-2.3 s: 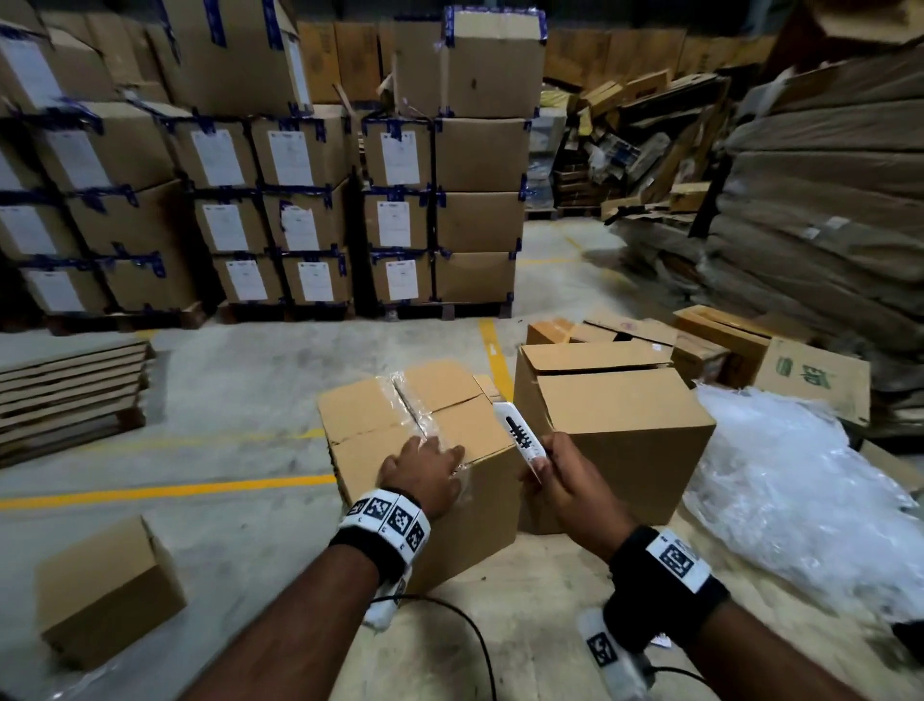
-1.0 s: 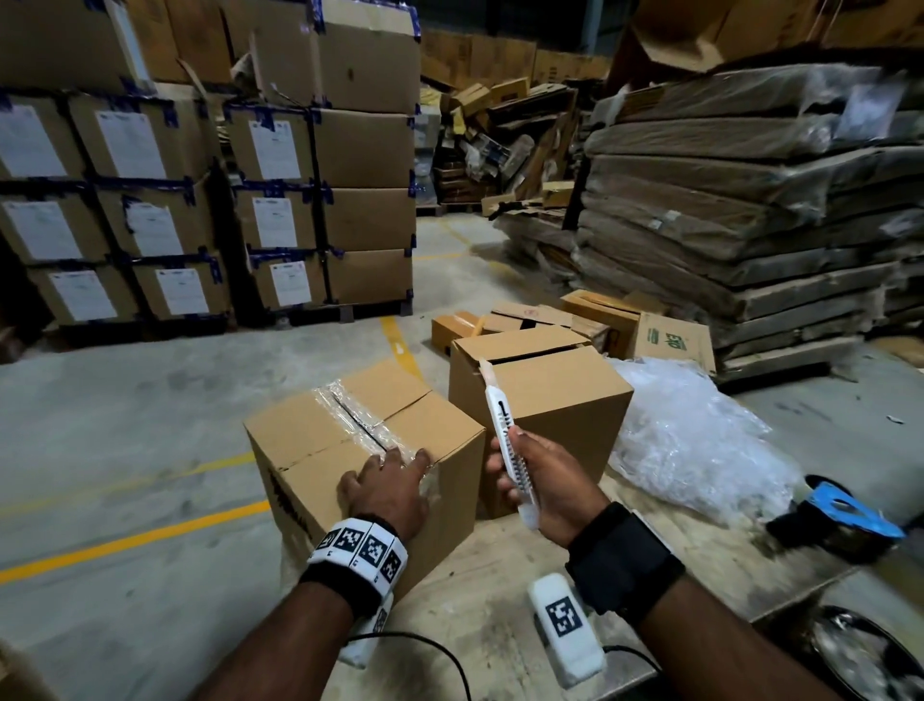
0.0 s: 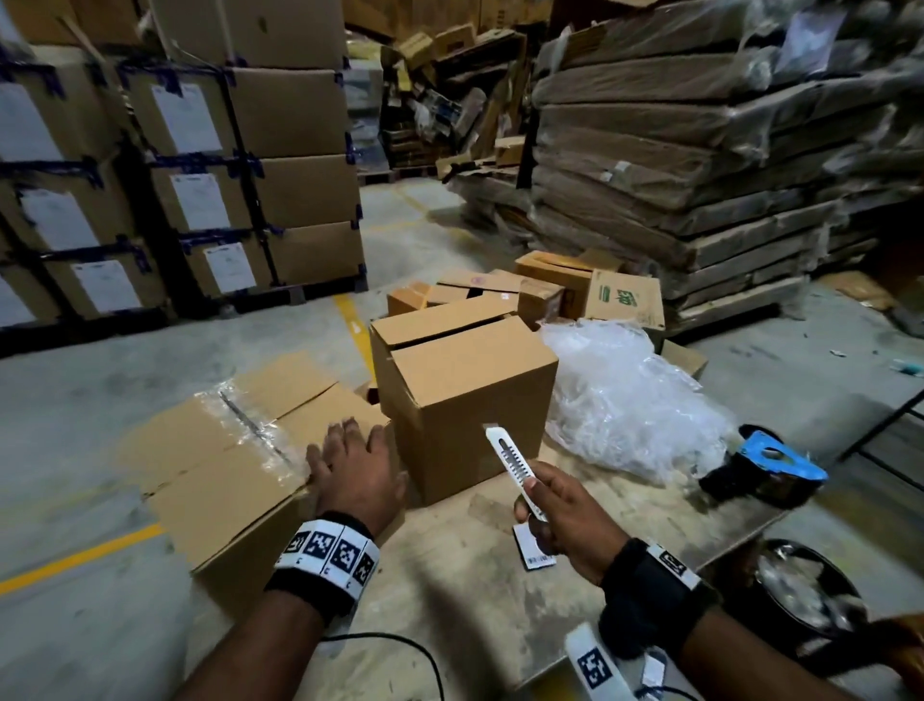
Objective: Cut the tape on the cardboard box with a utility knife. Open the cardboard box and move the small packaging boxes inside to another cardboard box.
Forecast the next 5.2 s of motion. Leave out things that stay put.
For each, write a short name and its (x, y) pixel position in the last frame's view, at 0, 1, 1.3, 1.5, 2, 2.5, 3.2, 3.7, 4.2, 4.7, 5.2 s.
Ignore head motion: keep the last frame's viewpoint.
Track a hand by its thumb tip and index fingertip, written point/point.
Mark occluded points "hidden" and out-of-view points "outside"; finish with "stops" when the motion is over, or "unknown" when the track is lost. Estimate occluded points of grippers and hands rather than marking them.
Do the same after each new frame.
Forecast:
white utility knife: (515, 471) (627, 491) (631, 494) stops
cardboard box with clear tape: (253, 484) (260, 478) (260, 478) (260, 478) (270, 489) (206, 505) (230, 493) (230, 495) (231, 500) (282, 481) (291, 470)
left hand: (404, 463)/(376, 414) (497, 425)/(478, 367) (491, 426)/(474, 374) (439, 444)/(419, 395) (241, 525)/(207, 481) (149, 548)/(77, 515) (186, 516)/(108, 516) (184, 507)/(108, 517) (188, 515)/(115, 513) (245, 490)/(200, 480) (321, 443)/(289, 451)
right hand: (525, 477)/(504, 463) (659, 519)/(640, 486) (615, 486)/(583, 470) (512, 460)/(489, 451) (306, 418)/(329, 393) (209, 527)/(248, 427) (314, 374)/(338, 319) (336, 392)/(362, 369) (304, 415)/(324, 415) (347, 434)/(359, 394) (347, 429)/(340, 417)

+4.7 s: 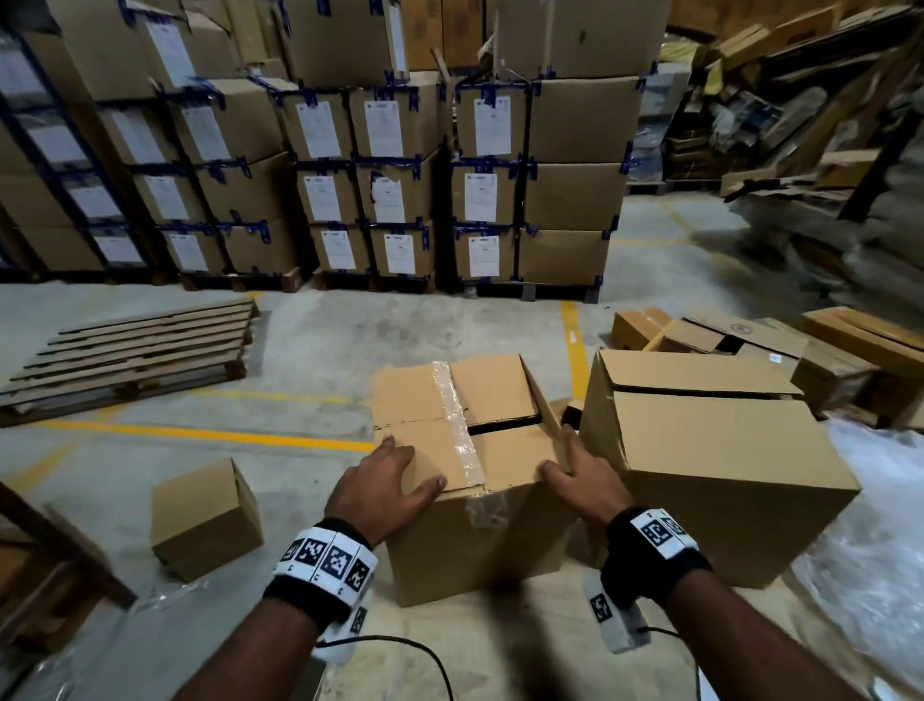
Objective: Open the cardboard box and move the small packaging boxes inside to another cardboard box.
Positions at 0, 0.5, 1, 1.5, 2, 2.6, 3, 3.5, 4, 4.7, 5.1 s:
cardboard box with clear tape: (469, 474) (481, 469) (474, 474) (475, 472) (472, 476) (454, 485) (467, 482) (478, 486) (490, 479) (494, 485) (484, 486)
left hand: (441, 475)/(412, 447) (516, 464)/(485, 455) (329, 486)/(320, 477) (421, 451)/(400, 443) (413, 411)/(394, 422) (398, 494)/(399, 504) (425, 528)/(421, 505) (407, 460)/(389, 416) (389, 432)/(384, 432) (397, 445)/(390, 440) (389, 455)/(382, 443)
right hand: (541, 462)/(566, 423) (544, 458)/(540, 441) (515, 450)/(520, 441) (511, 479)/(557, 422) (516, 475)/(553, 413) (614, 373)/(618, 435) (545, 461)/(559, 480) (488, 454)/(484, 447) (462, 346)/(446, 306) (484, 389)/(482, 362) (505, 403)/(511, 379)

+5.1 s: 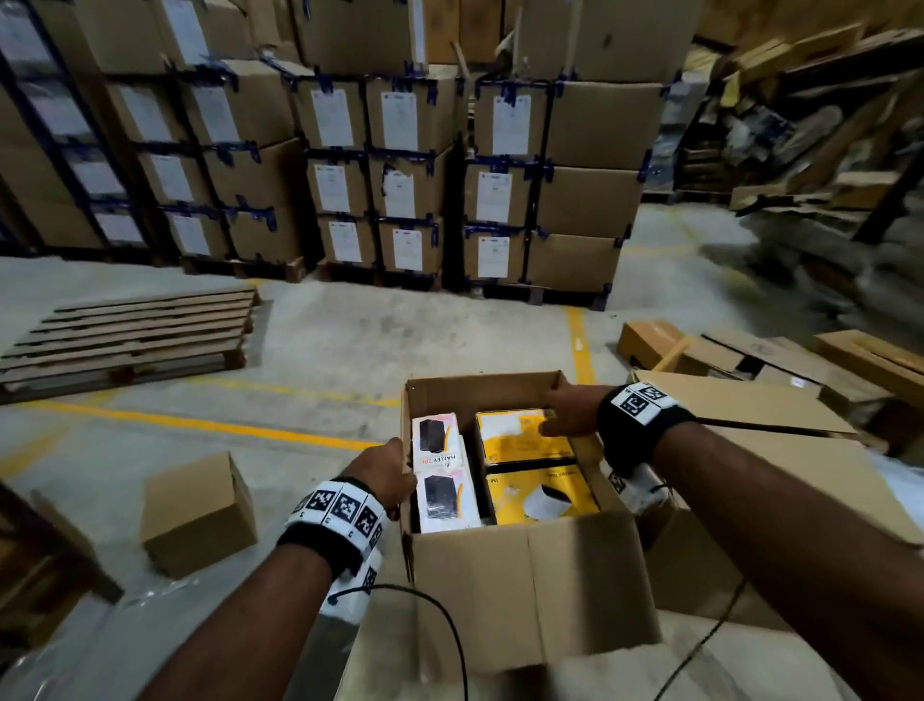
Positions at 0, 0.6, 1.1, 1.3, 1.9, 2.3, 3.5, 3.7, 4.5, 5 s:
plain cardboard box: (751, 484) (728, 494) (785, 517) (800, 526) (782, 521) (761, 515) (792, 514) (784, 516) (803, 517) (803, 522)
left hand: (414, 475)/(404, 461) (589, 476)/(575, 452) (749, 429)/(658, 414) (689, 408)/(719, 462) (734, 553)/(710, 485) (728, 553)/(712, 486) (713, 494)/(718, 473) (712, 495)/(718, 473) (876, 514)/(813, 491) (653, 423)/(631, 431)
right hand: (539, 424)/(543, 397) (745, 486)/(774, 451) outside/(923, 432) outside outside (777, 488)/(759, 457) outside outside (896, 515)/(900, 511) (890, 513)/(897, 507)

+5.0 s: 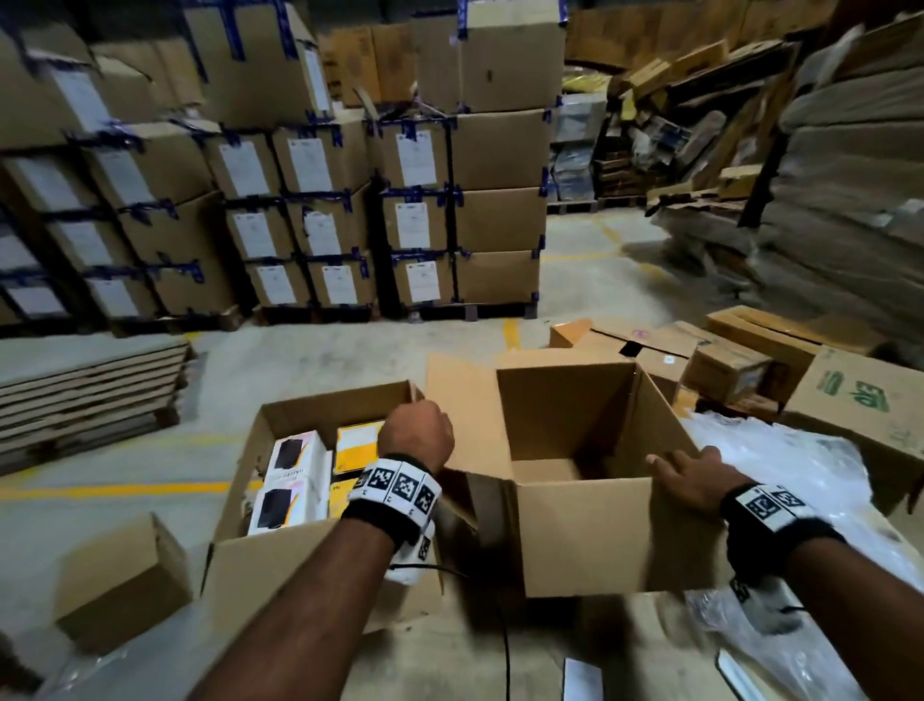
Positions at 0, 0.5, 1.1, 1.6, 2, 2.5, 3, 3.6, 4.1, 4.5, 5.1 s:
cardboard box with clear tape: (325, 506) (325, 506) (325, 506) (325, 506) (320, 528) (324, 522) (364, 523) (359, 538) (355, 513) stops
plain cardboard box: (592, 477) (593, 475) (542, 474) (543, 475) (547, 463) (547, 463) (547, 463) (547, 463) (544, 481) (531, 472) (535, 463)
small yellow packaging box: (360, 445) (360, 445) (360, 445) (360, 445) (360, 445) (357, 451) (377, 415) (412, 334) (478, 391) (470, 423) (454, 438)
left hand: (440, 412)/(431, 422) (519, 453)/(493, 469) (462, 453)/(440, 469) (445, 483)/(434, 499) (271, 453)/(257, 452) (250, 478)/(257, 481) (250, 480)/(254, 489) (302, 414)/(280, 424) (452, 429)/(436, 417) (451, 429)/(433, 421) (431, 432)/(452, 425)
right hand: (651, 456)/(672, 452) (655, 461)/(668, 460) (596, 444)/(606, 436) (588, 453)/(608, 415) (383, 436)/(396, 412) (345, 485)/(352, 465) (355, 447)/(354, 402) (442, 334)/(453, 308) (483, 364)/(508, 357) (478, 416)/(492, 408) (459, 450)/(463, 443)

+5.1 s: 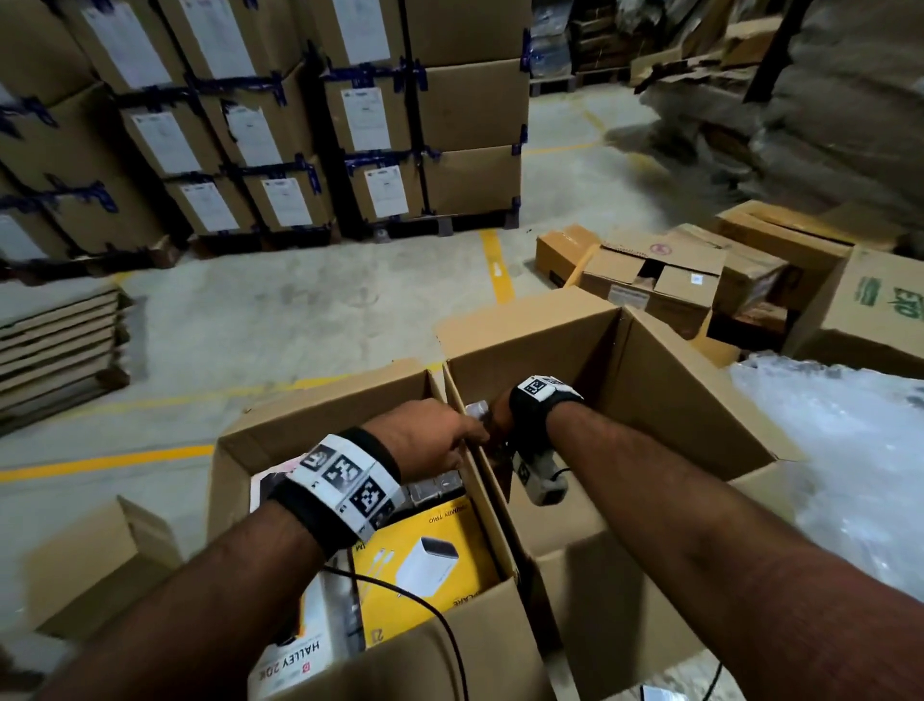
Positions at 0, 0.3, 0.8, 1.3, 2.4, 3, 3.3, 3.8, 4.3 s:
cardboard box with clear tape: (368, 556) (368, 556) (368, 556) (368, 556) (393, 582) (374, 579) stops
small yellow packaging box: (424, 568) (424, 568) (424, 568) (424, 568) (399, 579) (271, 527) (167, 484) (151, 469) (135, 473)
small yellow packaging box: hidden hidden hidden hidden hidden hidden (303, 530) (318, 510) (322, 513)
left hand: (461, 451)/(487, 432) (482, 470)/(497, 447) (477, 499)/(507, 455) (483, 500)/(529, 480) (234, 533)/(229, 519) (267, 476)/(274, 446) (209, 443)/(197, 465) (187, 441)/(180, 474) (165, 439)/(151, 479)
right hand: (495, 457)/(497, 442) (507, 432)/(528, 437) (523, 616)/(554, 577) (627, 642)/(640, 622) (386, 534)/(399, 514) (302, 454)/(304, 419) (340, 382)/(353, 373) (330, 496)/(351, 475) (314, 485)/(338, 453)

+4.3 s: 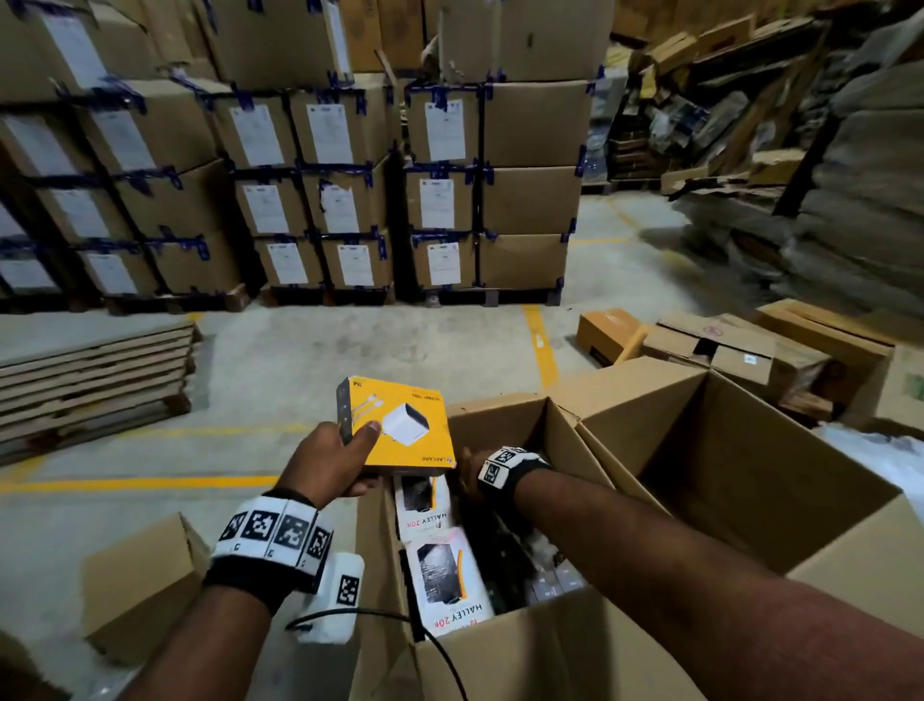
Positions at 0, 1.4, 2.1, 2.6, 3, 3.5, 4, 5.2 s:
cardboard box with clear tape: (498, 571) (498, 571) (498, 571) (498, 571) (498, 571) (498, 571) (498, 571) (517, 580)
plain cardboard box: (736, 491) (736, 491) (736, 491) (736, 491) (730, 531) (745, 508) (750, 498) (738, 499)
small yellow packaging box: (399, 425) (627, 380) (605, 374) (665, 349) (721, 438) (655, 493) (651, 484) hidden
small yellow packaging box: (479, 499) (648, 489) (636, 496) (641, 487) (641, 487) (641, 487) (641, 487) hidden
left hand: (378, 417)/(357, 449) (583, 376)/(552, 399) (554, 372)/(533, 393) (619, 353)/(597, 381) (607, 485)/(624, 456) (619, 479)/(640, 452) (615, 479)/(631, 454) (394, 508)/(395, 500)
right hand: (458, 482)/(469, 461) (618, 451)/(640, 450) (633, 495)/(637, 490) (684, 332)/(672, 357) (696, 403)/(727, 407) (632, 482)/(636, 467) (622, 470)/(646, 469) (490, 504)/(506, 480)

